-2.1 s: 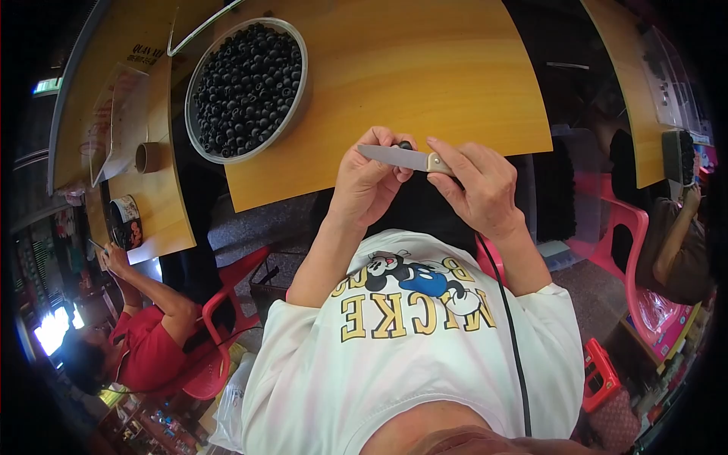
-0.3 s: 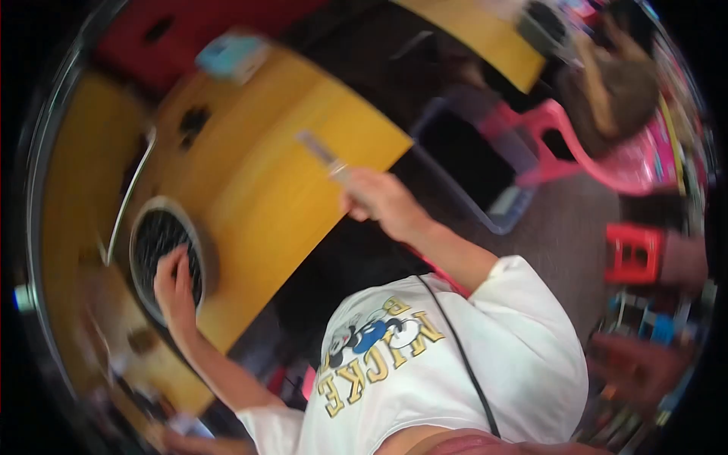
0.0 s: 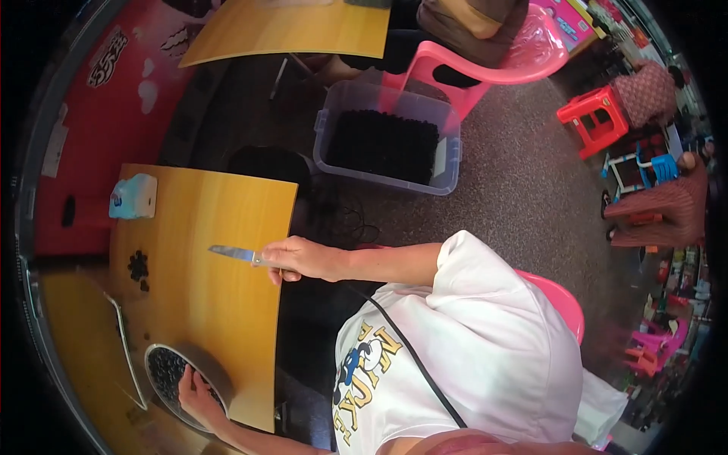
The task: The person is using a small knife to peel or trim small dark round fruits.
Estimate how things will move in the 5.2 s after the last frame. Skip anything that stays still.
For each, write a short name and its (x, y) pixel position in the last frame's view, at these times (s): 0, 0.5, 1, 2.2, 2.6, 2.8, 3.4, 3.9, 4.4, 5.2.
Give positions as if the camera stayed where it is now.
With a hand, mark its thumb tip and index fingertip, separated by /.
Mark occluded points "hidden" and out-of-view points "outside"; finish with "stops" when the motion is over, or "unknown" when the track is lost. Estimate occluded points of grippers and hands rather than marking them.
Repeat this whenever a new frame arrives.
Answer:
small knife with pale handle: (250, 257) (241, 264) (242, 327) (271, 333) (262, 336) (261, 331) (249, 280) (255, 270) (257, 257) (247, 308)
small dark round fruit: hidden (185, 401) (263, 339) (250, 329) (251, 338) (251, 337) (260, 355) hidden hidden hidden
left hand: (194, 375)/(187, 366) (190, 407)/(172, 395) (259, 344)/(250, 324) (247, 335)/(245, 327) (246, 345)/(246, 338) (248, 346)/(247, 340) (256, 361)/(254, 346) (101, 381)/(101, 364) (172, 358)/(165, 345) (242, 333)/(236, 326)
right hand: (264, 253)/(261, 270) (255, 264)/(247, 277) (252, 333)/(249, 332) (275, 328)/(255, 326) (271, 336)/(247, 322) (270, 332)/(250, 318) (253, 279)/(249, 280) (260, 263)/(259, 272) (261, 254)/(257, 267) (257, 322)/(239, 315)

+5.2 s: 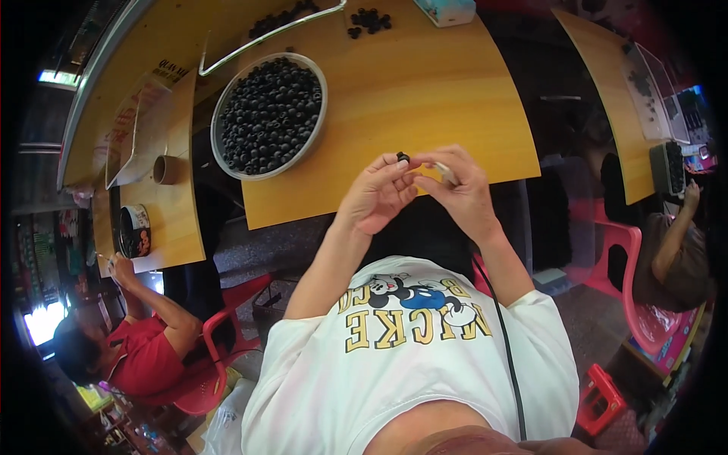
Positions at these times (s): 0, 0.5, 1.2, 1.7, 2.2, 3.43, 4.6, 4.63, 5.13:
small knife with pale handle: (438, 168) (427, 181) (420, 188) (422, 184) (490, 141) (424, 178) (414, 186) (415, 187) (423, 183)
small dark round fruit: (403, 158) (403, 163) (404, 171) (406, 172) (383, 181) hidden hidden hidden hidden
small dark round fruit: hidden hidden hidden hidden hidden (414, 195) (406, 171) stops
left hand: (404, 168)/(405, 158) (412, 179)/(417, 170) (392, 169)/(400, 161) (392, 175)/(400, 166) (371, 173)/(384, 168) (407, 200)/(417, 188) (394, 167)/(403, 162) (394, 168)/(403, 163) (389, 174)/(396, 166)
right hand: (424, 181)/(426, 160) (426, 189)/(422, 170) (427, 197)/(428, 168) (431, 191)/(432, 165) (495, 154)/(484, 142) (424, 188)/(410, 169) (423, 195)/(427, 172) (423, 195)/(428, 171) (430, 191)/(434, 169)

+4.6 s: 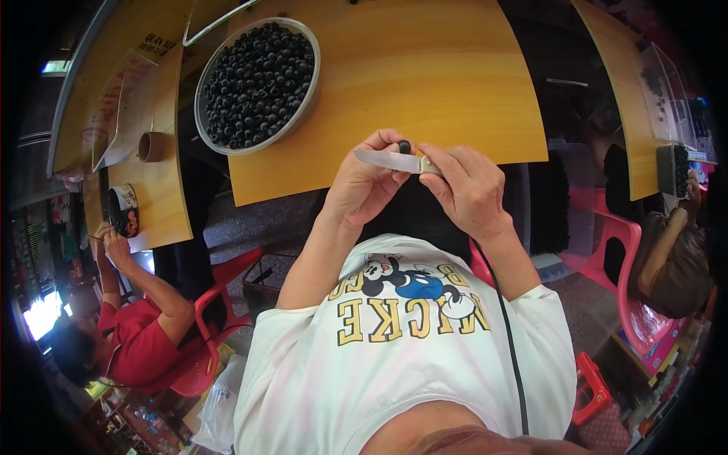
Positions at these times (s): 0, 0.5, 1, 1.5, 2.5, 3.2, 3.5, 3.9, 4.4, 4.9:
small knife with pale handle: (414, 164) (423, 160) (421, 157) (437, 149) (415, 167) (419, 161) (423, 163) (468, 124) (412, 164) (418, 161)
right hand: (423, 173)/(429, 147) (431, 169)/(436, 145) (433, 166)/(436, 144) (437, 157)/(440, 139) (421, 173)/(425, 146) (426, 172)/(430, 142) (429, 172)/(432, 143) (474, 135)/(474, 116) (421, 173)/(422, 144) (427, 170)/(428, 142)

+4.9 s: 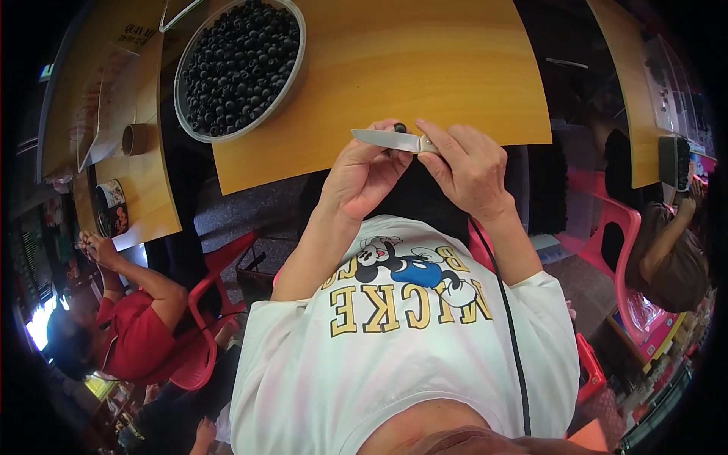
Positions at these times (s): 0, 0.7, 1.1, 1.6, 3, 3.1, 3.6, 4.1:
small knife with pale handle: (413, 142) (461, 107) (463, 110) (460, 118) (421, 159) (411, 145) (411, 140) (421, 151)
small dark round fruit: (399, 129) (346, 120) hidden hidden hidden hidden hidden hidden
left hand: (379, 127)/(390, 121) (328, 113)/(341, 103) (275, 38)/(278, 38) (283, 47)/(274, 42) (390, 117)/(401, 114) (383, 115)/(393, 111) (386, 122)/(394, 116) (391, 134)/(396, 128)
right hand: (422, 152)/(424, 121) (471, 116)/(470, 101) (475, 122)/(472, 105) (471, 126)/(472, 108) (422, 152)/(429, 130) (419, 156)/(426, 123) (422, 152)/(425, 120) (433, 155)/(433, 124)

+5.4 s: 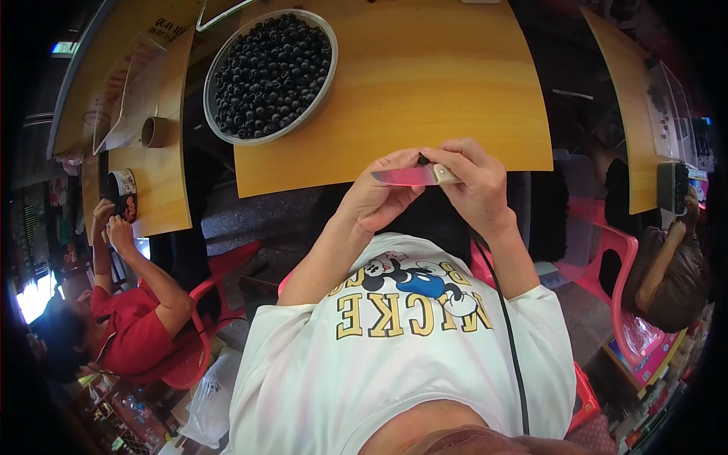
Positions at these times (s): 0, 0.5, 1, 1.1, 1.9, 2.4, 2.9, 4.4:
small knife with pale handle: (425, 175) (426, 171) (422, 170) (423, 168) (512, 124) (592, 166) (550, 148) (412, 189)
small dark round fruit: (423, 158) (405, 148) (407, 153) (406, 152) (400, 159) outside hidden hidden
left hand: (408, 149)/(422, 150) (390, 141)/(401, 135) (392, 148)/(403, 146) (392, 147)/(403, 147) (390, 153)/(407, 142) outside (280, 52)/(280, 44) (401, 147)/(411, 137)
right hand: (440, 166)/(431, 152) (431, 185)/(437, 154) (430, 180)/(436, 151) (431, 179)/(436, 150) (515, 137)/(506, 124) (594, 167)/(575, 145) (560, 155)/(535, 139) (428, 167)/(424, 151)

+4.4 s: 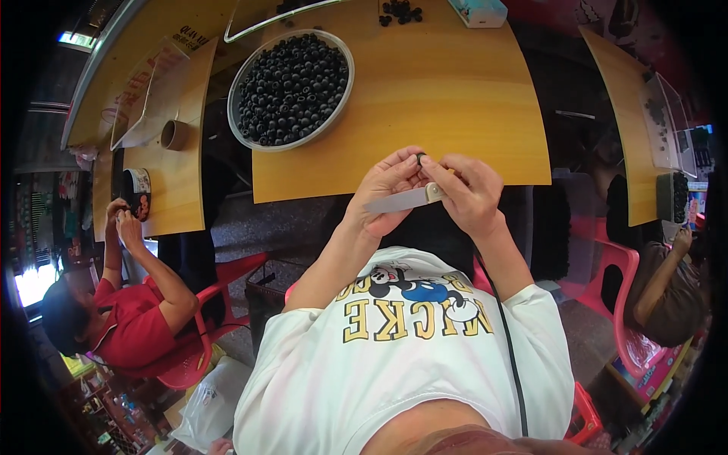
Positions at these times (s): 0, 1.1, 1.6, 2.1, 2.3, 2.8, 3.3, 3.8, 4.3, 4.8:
small knife with pale handle: (419, 197) (427, 173) (442, 149) (475, 151) (481, 152) (484, 151) (447, 173) (437, 181) (433, 183) (432, 185)
small dark round fruit: (421, 158) (411, 161) (413, 174) (372, 158) hidden hidden hidden hidden hidden hidden
small dark round fruit: hidden hidden hidden hidden hidden hidden (438, 173) (429, 160) (422, 167) (419, 172)
left hand: (409, 159)/(418, 151) (397, 160)/(402, 156) (407, 172)/(405, 167) (365, 158)/(375, 147) (313, 89)/(318, 81) (339, 82)/(339, 73) (429, 168)/(432, 170) (420, 163)/(423, 154) (407, 166)/(416, 158) (409, 174)/(403, 168)
right hand: (433, 178)/(429, 162) (434, 181)/(437, 156) (457, 162)/(457, 148) (481, 157)/(479, 145) (486, 159)/(484, 146) (490, 160)/(487, 146) (438, 178)/(436, 165) (439, 171)/(437, 159) (438, 194)/(442, 165) (442, 192)/(444, 167)

